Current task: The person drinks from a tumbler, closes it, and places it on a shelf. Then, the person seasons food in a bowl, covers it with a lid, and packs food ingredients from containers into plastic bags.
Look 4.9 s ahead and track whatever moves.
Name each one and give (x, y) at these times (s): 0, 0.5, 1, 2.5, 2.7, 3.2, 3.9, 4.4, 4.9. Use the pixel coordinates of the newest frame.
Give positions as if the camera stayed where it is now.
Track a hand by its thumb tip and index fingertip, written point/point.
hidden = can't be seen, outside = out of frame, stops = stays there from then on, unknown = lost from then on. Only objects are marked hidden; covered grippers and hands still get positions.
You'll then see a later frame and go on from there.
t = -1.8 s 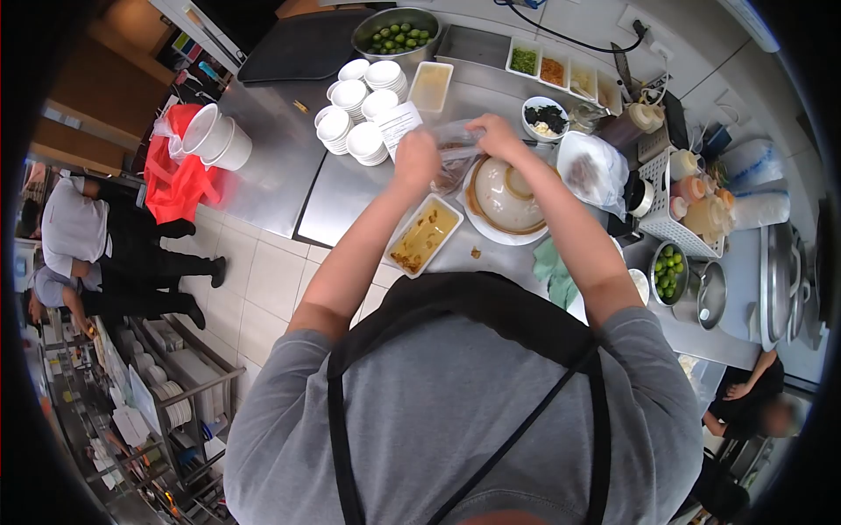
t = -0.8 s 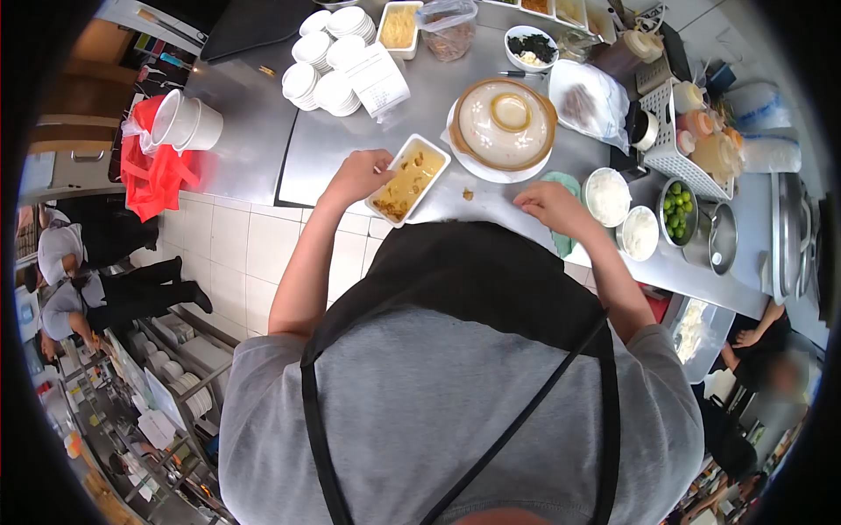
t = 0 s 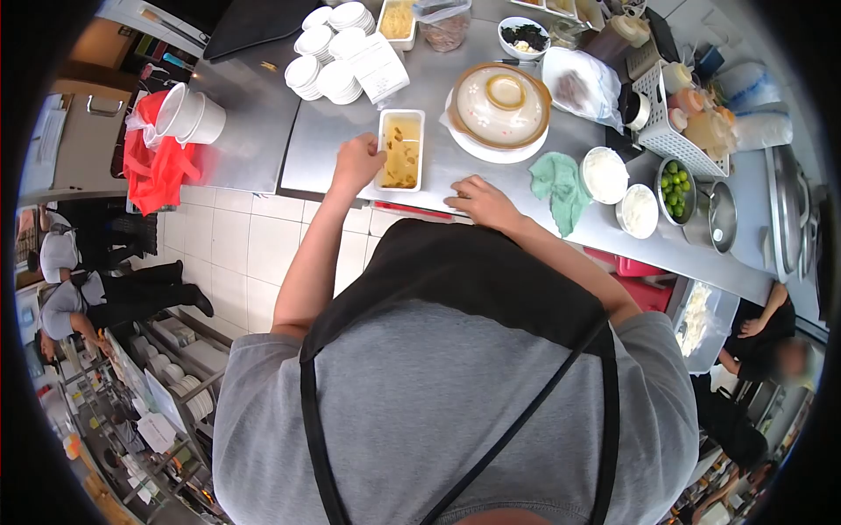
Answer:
white rectangular container with brown scraps: (401, 151) (411, 151) (412, 154) (306, 129) stops
green cleaning cloth: (561, 189) (561, 189) (561, 189) (550, 166) (551, 161) (557, 180) stops
white rectangular container for chopped scallions: outside outside outside outside outside (454, 17) (407, 144) (405, 151) (405, 151)
clear plastic bag for chopped scallions: hidden hidden hidden hidden hidden hidden hidden (756, 51) (504, 1)
left hand: (383, 153)/(377, 148) (395, 159)/(388, 161) (395, 164)/(388, 166) outside outside (415, 19)/(416, 12) (374, 158)/(369, 144) (420, 108)/(410, 84) (468, 82)/(469, 47)
right hand: (467, 207)/(452, 201) (481, 178)/(481, 171) outside (558, 174)/(554, 167) (557, 173)/(553, 167) (667, 113)/(673, 96) unknown

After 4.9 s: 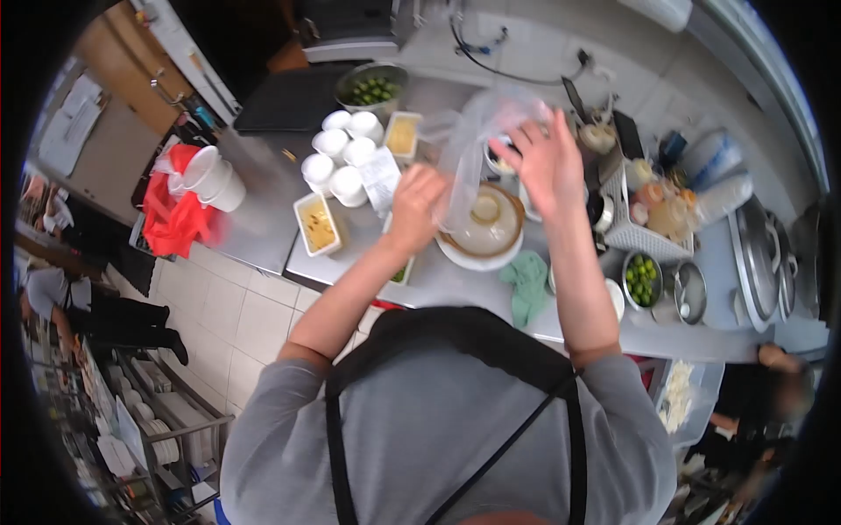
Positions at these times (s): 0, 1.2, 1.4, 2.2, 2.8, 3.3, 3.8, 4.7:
white rectangular container for chopped scallions: (401, 270) (401, 270) (401, 270) (401, 250) (407, 199) (399, 205) (395, 218) (401, 204)
clear plastic bag for chopped scallions: (480, 138) (375, 202) (367, 205) (336, 245) (405, 253) (402, 245) (400, 249) (403, 235)
left hand: (451, 203)/(453, 175) (340, 203)/(344, 186) (343, 208)/(343, 199) (321, 249)/(323, 237) (394, 245)/(395, 240) (397, 241)/(392, 233) (395, 247)/(379, 221) (377, 240)/(359, 203)
right hand: (554, 120)/(538, 107) (409, 194)/(420, 172) (402, 206)/(398, 201) (416, 243)/(424, 248) (422, 201)/(420, 196) (418, 211)/(422, 204) (409, 225)/(414, 220) (412, 214)/(413, 207)

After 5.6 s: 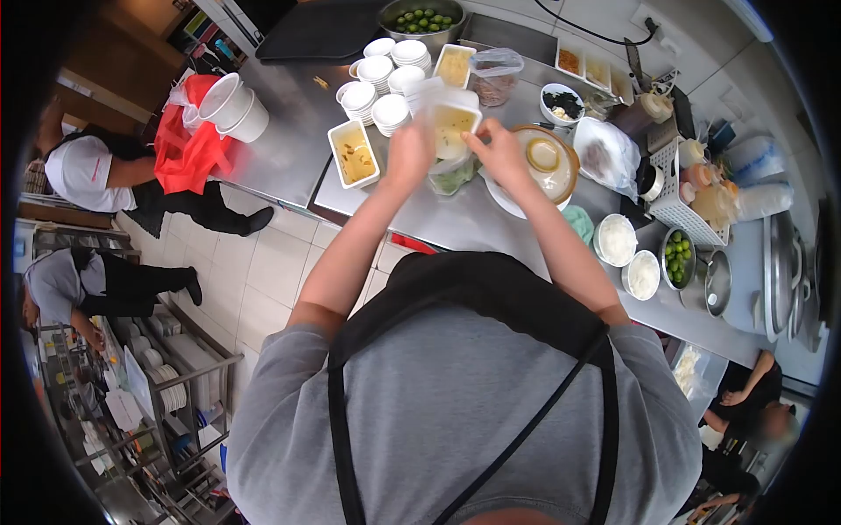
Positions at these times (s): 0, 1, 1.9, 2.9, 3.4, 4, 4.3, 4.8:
clear plastic bag of brown food: (494, 76) (494, 76) (494, 76) (504, 70) (491, 80) (513, 66) (512, 70) (510, 78)
green cleaning cloth: (578, 224) (510, 245) (549, 244) (559, 235) stops
white rectangular container for chopped scallions: (451, 133) (349, 151) stops
clear plastic bag for chopped scallions: (452, 175) (452, 175) (456, 169) (489, 109) stops
left hand: (431, 127)/(426, 105) (342, 149)/(325, 137) (441, 158)/(434, 159) (468, 104)/(463, 85) (491, 92)/(486, 83) (493, 55)/(486, 49) (489, 51)/(491, 53) (490, 65)/(497, 62)
right hand: (468, 137)/(478, 131) (500, 253)/(492, 241) (557, 232)/(550, 223) (522, 82)/(517, 72) (498, 63)/(499, 61) (531, 67)/(523, 68) (531, 64)/(526, 66) (526, 80)/(519, 74)

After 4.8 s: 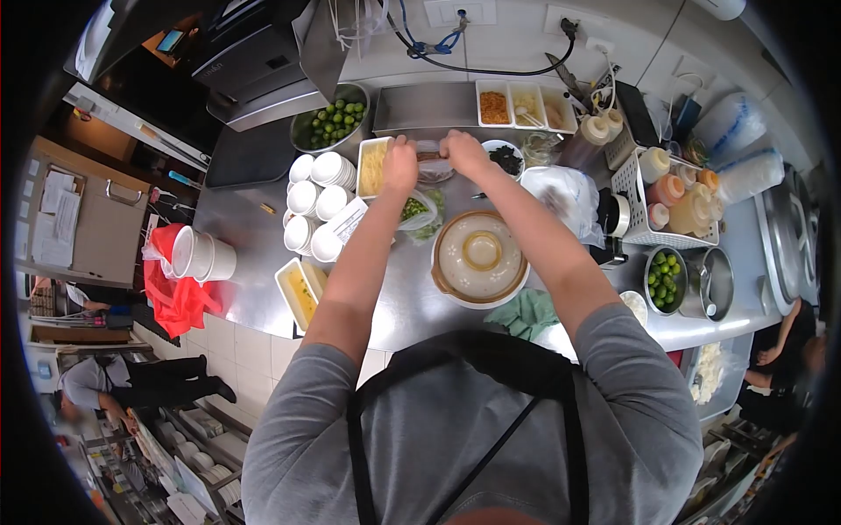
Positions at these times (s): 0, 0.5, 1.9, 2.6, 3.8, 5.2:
clear plastic bag for chopped scallions: (419, 214) (414, 212) (433, 203) (432, 194) (421, 192) (421, 192)
white rectangular container of fried garlic: (493, 105) (493, 105) (493, 105) (493, 105) (484, 100) (386, 292)
left hand: (407, 155)/(413, 148) (400, 166)/(396, 164) (418, 202)/(401, 197) (404, 191)/(409, 182) (398, 229)/(395, 216) (375, 301)/(368, 308)
right hand: (450, 155)/(441, 150) (412, 187)/(408, 170) (443, 188)/(449, 174) (440, 162)/(444, 142) (494, 112)/(496, 111) (580, 139)/(618, 112)

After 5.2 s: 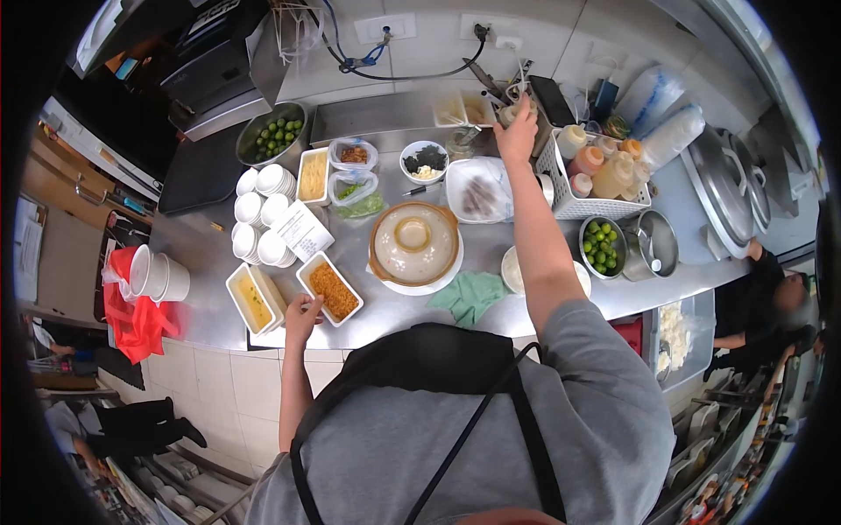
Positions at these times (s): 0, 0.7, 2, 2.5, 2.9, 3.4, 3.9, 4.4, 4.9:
black pen: (415, 190) (415, 190) (415, 190) (415, 190) (403, 171) (402, 159) (408, 208) hidden hidden
white bowl of black and white ingredients: (423, 161) (423, 161) (430, 157) (466, 155) stops
squeeze bottle of dark sauce: (513, 122) (534, 142) stops
left hand: (320, 297)/(315, 306) (320, 297)/(315, 305) (320, 299)/(316, 306) (320, 299)/(316, 307) (320, 301)/(316, 308) (308, 276)/(308, 271) (265, 246)/(313, 220) (229, 243)/(250, 233) (230, 246)/(248, 241)
right hand: (496, 127)/(528, 96) (454, 141)/(459, 138) (405, 165)/(402, 162) (434, 168)/(434, 166) (404, 176)/(408, 171) (402, 160)/(393, 158) (409, 234)/(402, 228) (534, 388)/(534, 388) (503, 390)/(497, 386)

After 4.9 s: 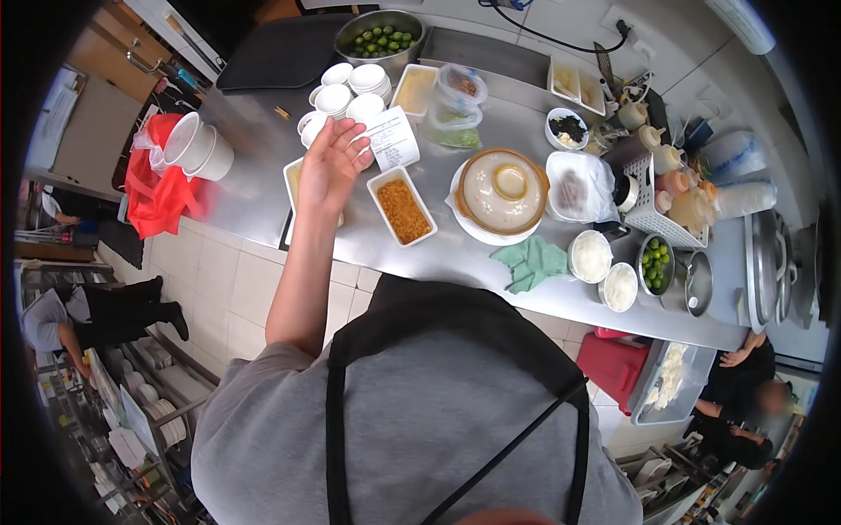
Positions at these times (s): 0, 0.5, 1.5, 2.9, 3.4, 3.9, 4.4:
left hand: (327, 123)/(350, 124) (315, 137)/(335, 137) (321, 150)/(339, 150) (328, 153)/(344, 153) (348, 144)/(363, 142) (450, 120)/(465, 123) (494, 139)/(498, 141)
right hand: (530, 364)/(524, 359) (528, 359)/(525, 353) (526, 360)/(530, 355) (522, 359)/(528, 356) (553, 356)/(562, 353) (772, 202)/(775, 207) (810, 188)/(808, 177)

